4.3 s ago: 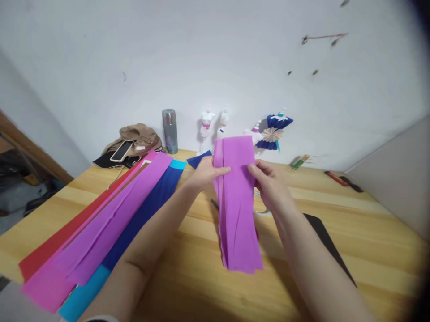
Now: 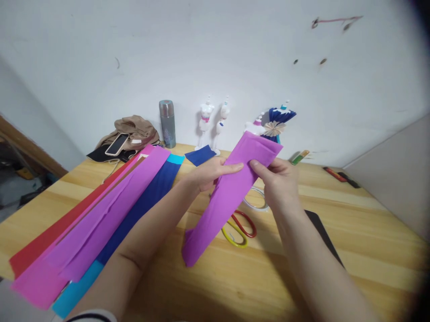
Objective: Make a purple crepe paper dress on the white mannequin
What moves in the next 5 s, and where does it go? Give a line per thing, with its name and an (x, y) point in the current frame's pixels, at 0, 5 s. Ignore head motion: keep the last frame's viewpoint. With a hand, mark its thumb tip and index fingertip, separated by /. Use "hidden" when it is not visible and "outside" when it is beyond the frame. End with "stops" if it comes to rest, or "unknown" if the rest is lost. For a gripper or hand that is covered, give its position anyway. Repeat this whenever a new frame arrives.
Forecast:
long purple crepe paper strip: (227, 195) (193, 231)
scissors with red and yellow handles: (235, 225) (256, 223)
left hand: (244, 166)/(243, 173) (219, 198)/(221, 196)

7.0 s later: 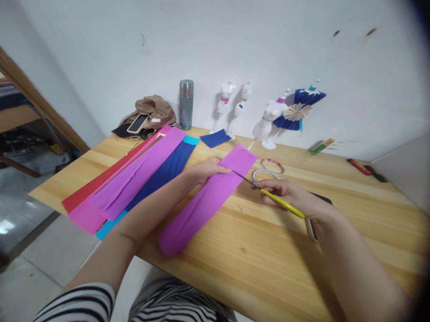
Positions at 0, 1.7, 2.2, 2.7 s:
left hand: (232, 173)/(237, 166) (235, 178)/(239, 174) (239, 180)/(240, 179) (238, 180)/(238, 179)

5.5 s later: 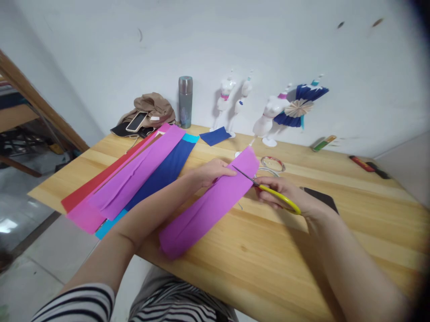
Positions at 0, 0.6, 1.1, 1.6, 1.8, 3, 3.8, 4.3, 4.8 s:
long purple crepe paper strip: (209, 204) (210, 205) (210, 210) (210, 210) (209, 211) (204, 216) (204, 217) (180, 169) (157, 178)
scissors with red and yellow handles: (267, 190) (267, 190) (268, 191) (267, 190) (266, 190) (264, 191) (262, 191) (251, 205) (235, 214)
left hand: (237, 175)/(233, 178) (238, 174)/(227, 178) (240, 177)/(231, 181) (242, 179)/(235, 181) (241, 177)/(234, 181) (239, 180)/(233, 182) (238, 180)/(233, 182) (182, 135)/(186, 136) (182, 135)/(186, 138)
right hand: (253, 195)/(249, 192) (257, 193)/(252, 195) (259, 194)/(250, 194) (256, 194)/(252, 196) (254, 195)/(253, 196) (252, 195)/(253, 198) (247, 196)/(250, 197) (239, 212)/(237, 206) (237, 213)/(225, 208)

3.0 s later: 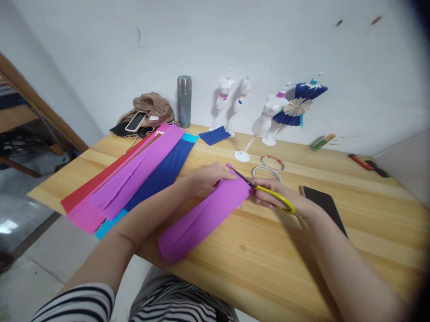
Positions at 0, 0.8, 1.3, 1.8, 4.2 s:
long purple crepe paper strip: (204, 216) (203, 217) (179, 169) (153, 179) (149, 161)
small purple crepe paper piece: hidden hidden (226, 185) (226, 185) (248, 168)
scissors with red and yellow handles: (263, 191) (261, 190) (250, 204) (234, 213) (237, 216)
white mannequin with purple collar: (265, 118) (265, 118) (265, 118) (265, 118) (264, 134)
left hand: (238, 179)/(232, 181) (238, 179)/(233, 182) (182, 135)/(186, 135) (181, 135)/(185, 137) (256, 158)/(231, 161)
right hand: (251, 194)/(253, 197) (246, 196)/(249, 196) (239, 211)/(237, 205) (237, 212)/(225, 208) (225, 178)/(226, 176)

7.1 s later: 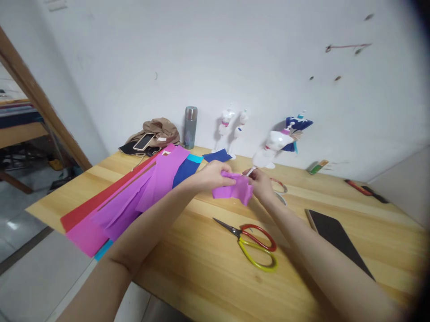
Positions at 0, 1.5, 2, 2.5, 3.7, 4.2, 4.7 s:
small purple crepe paper piece: (234, 188) (228, 172) (224, 165) (230, 168) (249, 194) (263, 180) (268, 186)
white mannequin with purple collar: (269, 153) (257, 127) stops
white mannequin with teal collar and blue patch: (241, 125) (241, 128) (241, 123) (263, 153) (264, 159) stops
left hand: (236, 182)/(231, 184) (232, 166)/(223, 168) (227, 160)/(222, 163) (233, 163)/(226, 164) (249, 188)/(235, 187) (243, 168)/(247, 153) (241, 173)/(227, 163)
right hand: (242, 176)/(242, 176) (231, 141)/(234, 140) (236, 138)/(234, 139) (236, 180)/(241, 186) (262, 191)/(267, 199) (278, 183)/(282, 185) (295, 185)/(296, 189)

